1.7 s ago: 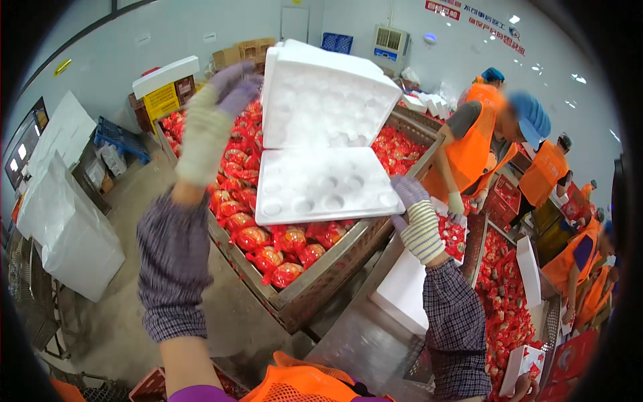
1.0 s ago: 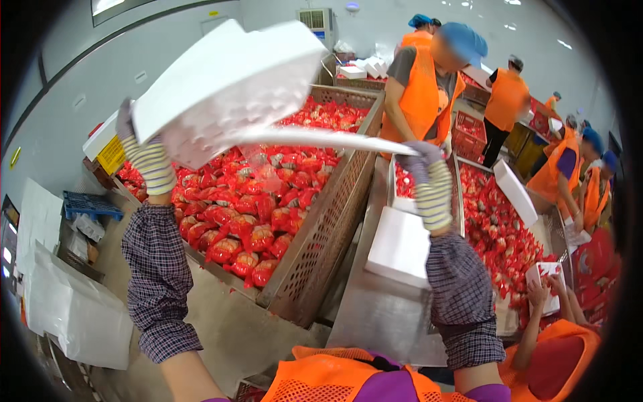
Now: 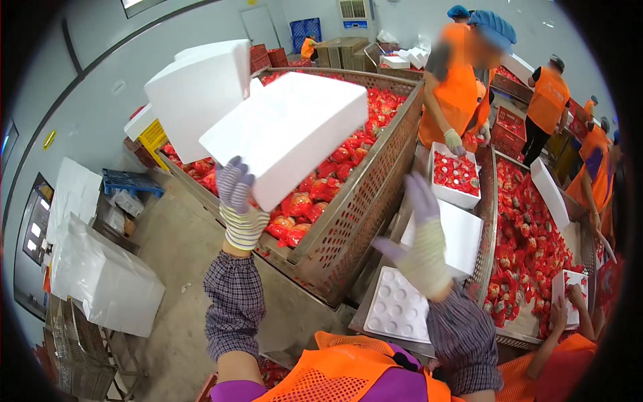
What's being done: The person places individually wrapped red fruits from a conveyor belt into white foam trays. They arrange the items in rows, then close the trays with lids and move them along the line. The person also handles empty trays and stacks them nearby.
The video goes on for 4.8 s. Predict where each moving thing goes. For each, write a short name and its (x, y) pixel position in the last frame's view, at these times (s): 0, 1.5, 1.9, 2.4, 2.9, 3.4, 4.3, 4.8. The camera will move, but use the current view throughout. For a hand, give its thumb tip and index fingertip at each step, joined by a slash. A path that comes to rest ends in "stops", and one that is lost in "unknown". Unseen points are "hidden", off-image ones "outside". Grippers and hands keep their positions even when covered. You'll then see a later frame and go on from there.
white foam tray: (286, 136) (437, 321) (410, 306) (411, 304) (400, 305) (433, 295) stops
red wrapped packet: hidden hidden hidden hidden hidden (480, 288) (485, 306) (450, 322)
left hand: (276, 189)/(250, 172) (386, 305)/(385, 291) (377, 295)/(374, 295) (373, 295)/(370, 298) (370, 295)/(362, 297) (448, 296)/(447, 282) (483, 294)/(480, 295) (437, 310)/(441, 311)
right hand: (386, 237)/(409, 182) (446, 290)/(463, 272) (474, 352)/(490, 346) (444, 337)/(446, 335) (511, 301)/(509, 296) (475, 292)/(483, 285) (496, 307)/(484, 303) (455, 330)/(449, 307)

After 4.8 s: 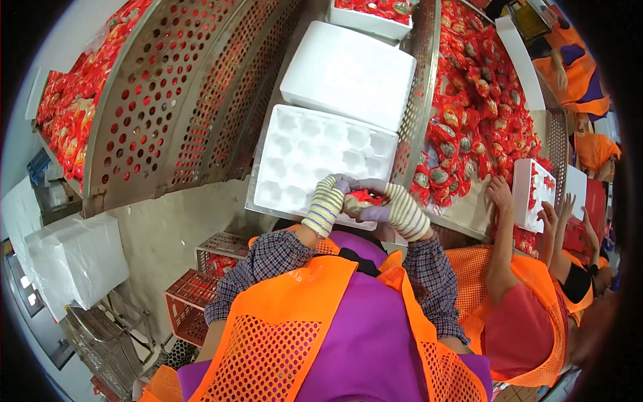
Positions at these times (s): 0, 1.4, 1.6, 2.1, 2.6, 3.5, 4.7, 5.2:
red wrapped packet: (360, 202) hidden (334, 128) stops
red wrapped packet: hidden hidden hidden hidden (391, 191) (344, 151) (284, 133) (290, 112)
red wrapped packet: hidden hidden hidden hidden (451, 168) (445, 175) (383, 142) (376, 141)
left hand: (344, 179)/(351, 179) (289, 138)/(287, 131) (304, 126)/(299, 109) (421, 151)/(418, 144) (394, 196)/(397, 183) (334, 176)/(339, 143) (281, 147)/(271, 121) (289, 131)/(294, 117)
right hand: (363, 221)/(353, 182) (325, 132)/(328, 128) (366, 129)/(367, 124) (466, 174)/(472, 169) (446, 161)/(454, 157) (460, 190)/(453, 177) (383, 144)/(388, 139) (380, 147)/(381, 138)

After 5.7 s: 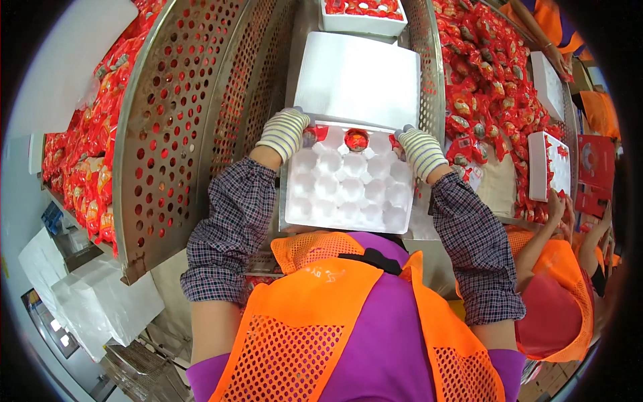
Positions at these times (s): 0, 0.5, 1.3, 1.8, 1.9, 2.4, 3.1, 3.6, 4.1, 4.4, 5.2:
red wrapped packet: hidden hidden hidden hidden hidden hidden (460, 154) (491, 168) (423, 160) (383, 139) (380, 140)
red wrapped packet: hidden hidden hidden hidden hidden hidden (450, 129) (469, 150) (351, 169) (294, 191) (322, 178)
left hand: (310, 139)/(306, 124) (310, 146)/(308, 130) (304, 140)/(302, 132) (306, 139)/(308, 133) (302, 143)/(304, 138) (318, 133)/(317, 119) (455, 122)/(445, 118) (472, 171)/(467, 136) (359, 193)/(345, 156) (303, 208)/(288, 183) (338, 205)/(311, 161)
right hand: (400, 147)/(400, 138) (402, 148)/(400, 141) (398, 147)/(399, 143) (394, 146)/(395, 146) (391, 147)/(393, 147) (441, 132)/(439, 123) (458, 158)/(470, 152) (504, 180)/(494, 156) (422, 174)/(423, 151) (384, 144)/(388, 129) (353, 167)/(345, 149)

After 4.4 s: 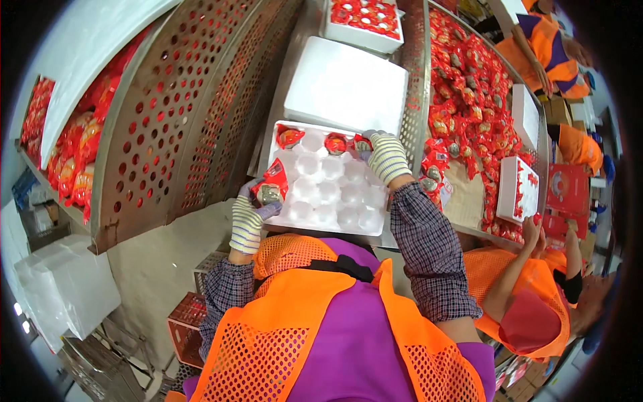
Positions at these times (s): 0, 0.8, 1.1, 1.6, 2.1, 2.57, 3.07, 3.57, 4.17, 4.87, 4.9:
red wrapped packet: (270, 187) (299, 175) (308, 188) (317, 158) (323, 138) (298, 131) (312, 135) hidden hidden (311, 143) (311, 143)
left hand: (278, 204)/(265, 179) (315, 204)/(292, 159) (323, 210)/(306, 165) (335, 165)/(324, 153) (339, 163)/(335, 153) (302, 143)/(299, 131) (312, 141)/(308, 127) (306, 138)/(311, 125) (285, 128)/(289, 117) (272, 124)/(272, 119) (271, 123)/(273, 119)
right hand: (362, 151)/(368, 138) (335, 166)/(329, 148) (315, 202)/(317, 172) (330, 154)/(338, 141) (322, 147)/(330, 124) (316, 143)/(312, 130) (329, 145)/(318, 135) (314, 143)/(315, 138) (298, 134)/(300, 133) (392, 172)/(396, 163) (418, 178)/(420, 172)

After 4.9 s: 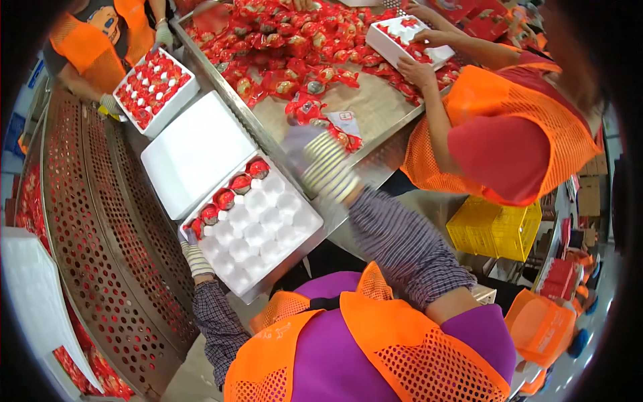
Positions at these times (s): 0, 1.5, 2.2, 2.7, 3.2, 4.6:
red wrapped packet: hidden (290, 108) (284, 201) (293, 214) (247, 216) (242, 224)
left hand: (188, 228)/(189, 222) (188, 246)/(189, 243) (263, 199)/(258, 195) (289, 221)/(288, 217) (233, 224)/(230, 221) (252, 237)/(236, 222)
right hand: (291, 159)/(290, 151) (302, 129)/(300, 108) (303, 208)/(281, 167) (304, 222)/(280, 207) (245, 222)/(244, 206) (244, 229)/(245, 224)

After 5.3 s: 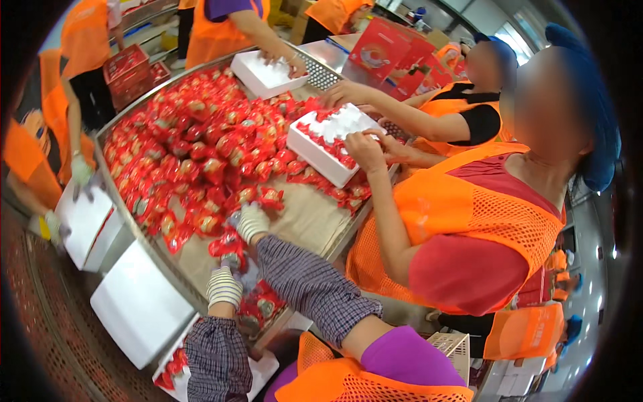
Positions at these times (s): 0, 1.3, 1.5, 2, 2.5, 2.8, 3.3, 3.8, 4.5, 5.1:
red wrapped packet: (229, 251) outside (178, 399) (184, 388) (185, 385) (184, 388) (186, 390) stops
red wrapped packet: (237, 214) (210, 317) (202, 334) (215, 333) (224, 326) (227, 324) (224, 330) (221, 336) stops
red wrapped packet: hidden hidden hidden hidden hidden hidden (207, 222) (207, 222) (230, 218) (212, 246)
left hand: (235, 273)/(228, 257) outside (190, 390)/(176, 384) (194, 383)/(180, 377) (190, 381)/(178, 376) (189, 380)/(181, 379) (192, 388)/(184, 385) (171, 369)/(160, 363) (233, 241)/(231, 226) (196, 266)/(206, 244)
right hand: (231, 219)/(245, 207) (223, 318)/(202, 300) (221, 341)/(197, 325) (227, 338)/(206, 331) (224, 329)/(226, 321) (221, 324)/(220, 317) (216, 339)/(216, 336) (202, 330)/(193, 324) (250, 243)/(234, 211) (259, 205)/(246, 196)

